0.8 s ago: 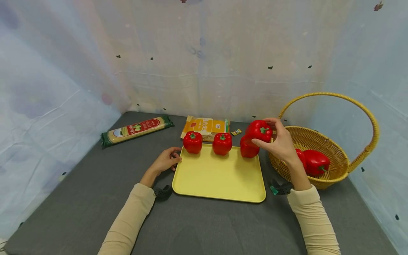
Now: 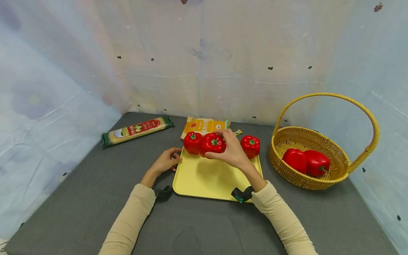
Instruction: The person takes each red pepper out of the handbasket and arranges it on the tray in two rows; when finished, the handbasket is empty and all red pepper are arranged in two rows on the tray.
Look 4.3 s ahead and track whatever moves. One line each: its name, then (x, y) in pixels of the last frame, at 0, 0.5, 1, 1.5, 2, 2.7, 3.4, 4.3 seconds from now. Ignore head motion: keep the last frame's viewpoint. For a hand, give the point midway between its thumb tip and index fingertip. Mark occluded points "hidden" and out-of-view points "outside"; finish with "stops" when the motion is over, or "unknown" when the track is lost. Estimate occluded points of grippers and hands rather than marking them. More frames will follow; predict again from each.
red bell pepper: (213, 145) (199, 154) (197, 159) (195, 160) (194, 160) (189, 160) stops
right hand: (207, 143) (193, 152) (192, 156) (194, 159) (197, 162) (193, 162) (202, 159) (261, 143)

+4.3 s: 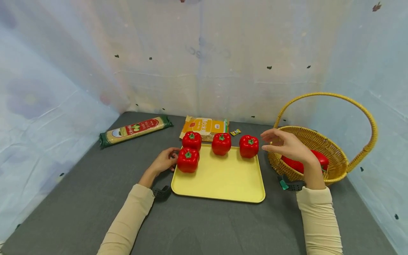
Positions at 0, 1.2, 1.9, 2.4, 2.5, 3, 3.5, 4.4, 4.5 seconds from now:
red bell pepper: (293, 162) (293, 162) (292, 159) (292, 157) (292, 156) (293, 151) (294, 146) (285, 135) (282, 133)
right hand: (260, 143) (283, 149) (286, 155) (287, 152) (287, 151) (291, 144) (294, 140) (290, 132) (287, 132)

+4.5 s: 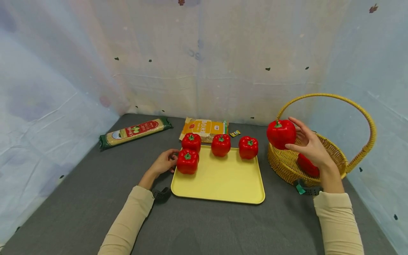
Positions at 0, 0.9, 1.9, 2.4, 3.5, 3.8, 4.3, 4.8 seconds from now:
red bell pepper: (281, 134) (240, 146) (220, 161) stops
right hand: (286, 132) (242, 148) (222, 162) (221, 163) (237, 161) (254, 155) (282, 147) (296, 139)

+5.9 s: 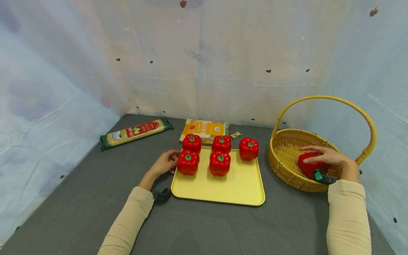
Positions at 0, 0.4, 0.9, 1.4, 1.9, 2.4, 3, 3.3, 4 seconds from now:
red bell pepper: (312, 165) (312, 166) (310, 165) (306, 147) (291, 141) (269, 153) (257, 162) (252, 166) (250, 167)
right hand: (303, 155) (304, 156) (305, 158) (305, 143) (291, 139) (266, 151) (252, 161) (246, 165) (246, 165)

